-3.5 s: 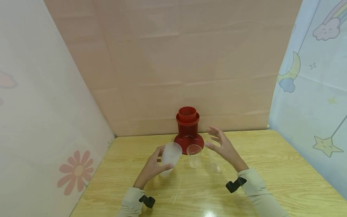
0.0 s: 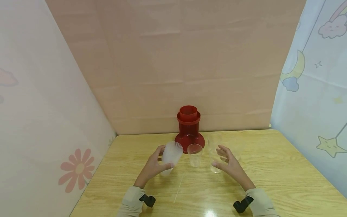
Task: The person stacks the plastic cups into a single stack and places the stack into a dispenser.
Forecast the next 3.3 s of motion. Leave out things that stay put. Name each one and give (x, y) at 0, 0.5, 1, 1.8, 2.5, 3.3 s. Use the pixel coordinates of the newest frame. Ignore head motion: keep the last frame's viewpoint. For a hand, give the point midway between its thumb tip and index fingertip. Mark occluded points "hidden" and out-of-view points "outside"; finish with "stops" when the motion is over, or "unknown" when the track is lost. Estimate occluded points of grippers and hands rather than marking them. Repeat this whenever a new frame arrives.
clear plastic cup: (217, 161) (217, 161) (218, 160) (220, 154) (219, 148) (213, 142)
right hand: (220, 156) (219, 158) (221, 156) (223, 150) (223, 146) (217, 141)

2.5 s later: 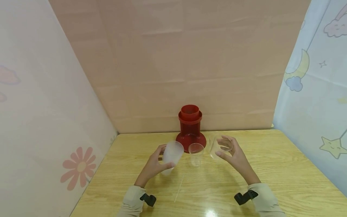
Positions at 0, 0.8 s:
clear plastic cup: (221, 148) (214, 142)
right hand: (224, 146) (218, 140)

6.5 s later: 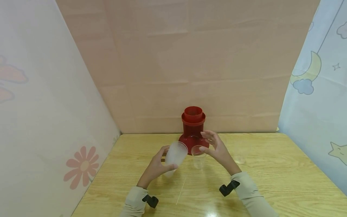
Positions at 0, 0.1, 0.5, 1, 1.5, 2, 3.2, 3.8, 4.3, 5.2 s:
clear plastic cup: (198, 157) (198, 157) (198, 157) (198, 157) (198, 157) (198, 157) (199, 156) (201, 153) (204, 148) (205, 143)
right hand: (206, 141) (207, 140) (208, 141) (207, 143) (205, 147) (204, 150) (202, 154) (203, 151) (206, 146) (208, 142)

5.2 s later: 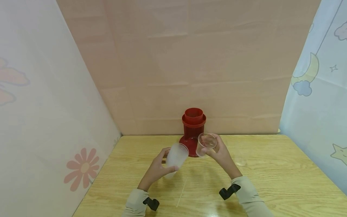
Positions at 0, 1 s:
right hand: (209, 143) (212, 136)

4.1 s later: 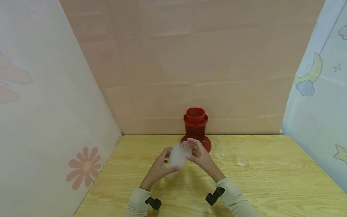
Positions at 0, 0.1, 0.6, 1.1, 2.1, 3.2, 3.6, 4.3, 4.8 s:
right hand: (189, 149) (191, 148) (199, 143) (203, 142) (211, 140) (222, 138) (228, 136) (237, 134) (243, 133)

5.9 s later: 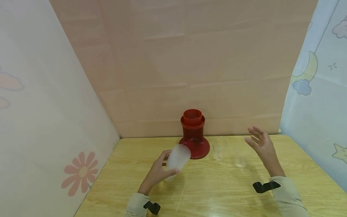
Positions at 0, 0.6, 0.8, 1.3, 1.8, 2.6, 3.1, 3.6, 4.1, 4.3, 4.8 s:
clear plastic cup: (242, 157) (242, 157) (242, 157) (242, 157) (242, 157) (243, 155) (246, 152) (247, 149) (247, 145) (247, 144) (245, 141)
right hand: (255, 134) (258, 139) (257, 140) (251, 144) (249, 148) (249, 148) (252, 147) (254, 144) (254, 140) stops

